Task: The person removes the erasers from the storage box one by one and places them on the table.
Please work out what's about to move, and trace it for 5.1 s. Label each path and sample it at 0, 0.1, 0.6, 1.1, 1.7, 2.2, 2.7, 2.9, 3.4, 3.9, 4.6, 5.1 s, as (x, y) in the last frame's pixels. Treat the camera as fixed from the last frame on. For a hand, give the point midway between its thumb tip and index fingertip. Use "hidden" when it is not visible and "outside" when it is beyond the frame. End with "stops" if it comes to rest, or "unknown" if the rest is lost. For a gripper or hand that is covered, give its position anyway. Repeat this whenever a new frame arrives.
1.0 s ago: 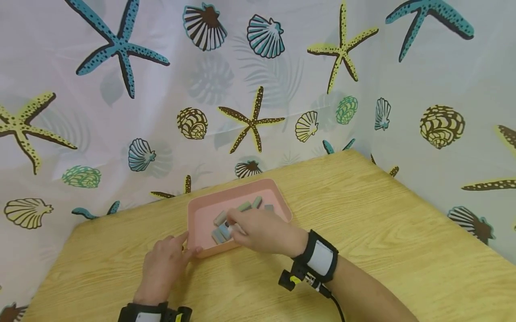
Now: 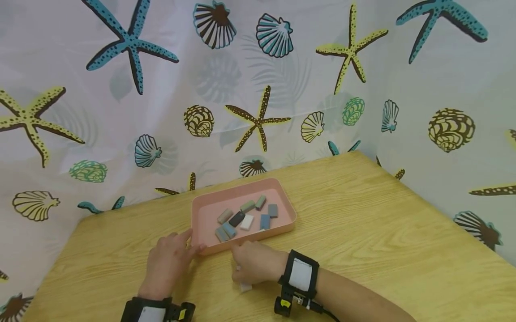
flat gray eraser: (273, 210) (273, 210) (273, 210) (272, 209) (271, 208) (272, 211) (271, 207) (264, 206) (255, 224) (256, 247) (258, 273) (260, 276)
right hand: (238, 262) (239, 263) (243, 242) (265, 203) (271, 209) (273, 208) (271, 204) (266, 205) (257, 222) (259, 245) (263, 265) (264, 267)

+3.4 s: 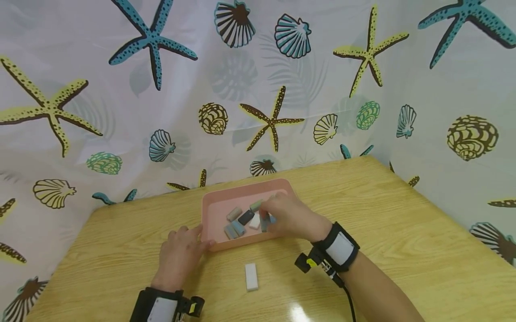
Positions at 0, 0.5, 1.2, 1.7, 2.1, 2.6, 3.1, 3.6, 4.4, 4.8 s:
flat gray eraser: (265, 224) (266, 246) (268, 272) stops
right hand: (268, 221) (270, 244) (273, 265) (274, 266) (262, 249) (266, 210) (270, 218) (270, 221) (265, 224) (263, 215)

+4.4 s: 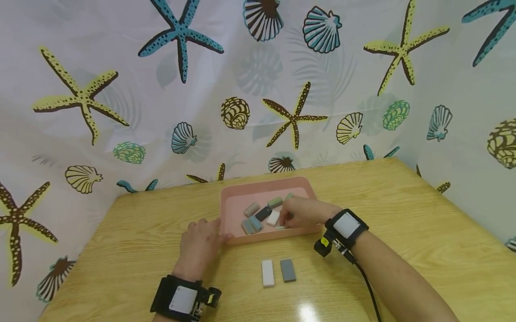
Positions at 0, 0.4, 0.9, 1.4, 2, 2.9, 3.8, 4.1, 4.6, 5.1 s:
slim pale green eraser: (280, 227) (281, 221) (283, 220) (290, 234) (299, 260) (306, 265) stops
right hand: (283, 223) (283, 213) (281, 213) (289, 232) (299, 257) (304, 259) (287, 212) (287, 216) (286, 213) (288, 211)

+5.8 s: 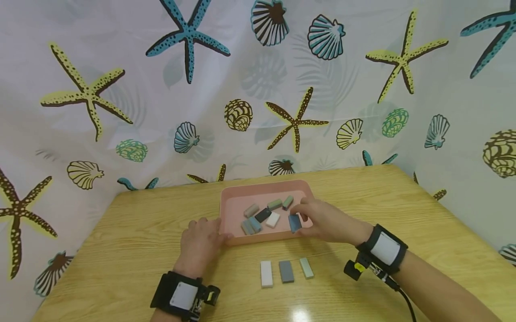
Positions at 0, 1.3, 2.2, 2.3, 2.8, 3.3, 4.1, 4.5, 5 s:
flat blue eraser: (295, 223) (317, 258) (319, 263) stops
short white eraser: (272, 219) (272, 219) (272, 219) (272, 219) (272, 219) (272, 219) (271, 220) (275, 217) (284, 217)
right hand: (292, 222) (314, 256) (312, 254) (309, 247) (293, 222) (281, 216) (273, 219) (276, 217) (286, 217)

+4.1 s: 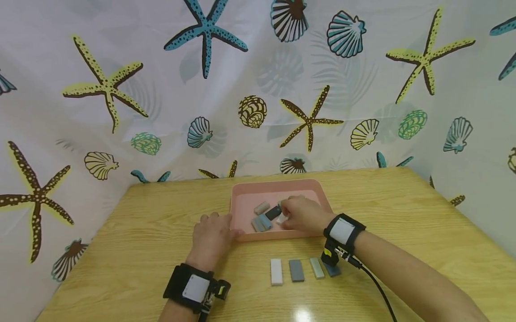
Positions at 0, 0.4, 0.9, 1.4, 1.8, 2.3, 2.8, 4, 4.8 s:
short white eraser: (282, 218) (287, 216) (296, 216) (312, 229) (326, 240) (342, 254) (344, 260) stops
right hand: (284, 218) (288, 216) (298, 216) (314, 228) (328, 239) (343, 250) (344, 258) (304, 203) (299, 201)

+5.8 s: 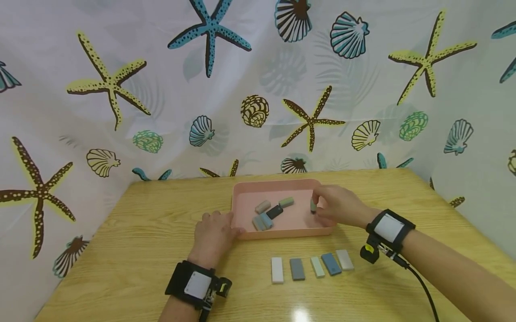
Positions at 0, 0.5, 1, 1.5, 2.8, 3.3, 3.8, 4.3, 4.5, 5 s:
dark green sleeved eraser: (314, 205) (331, 214) (348, 227) (357, 248) (360, 258) stops
right hand: (314, 206) (333, 215) (349, 228) (357, 247) (320, 213) (285, 199) (281, 196) (283, 198) (285, 200) (290, 201)

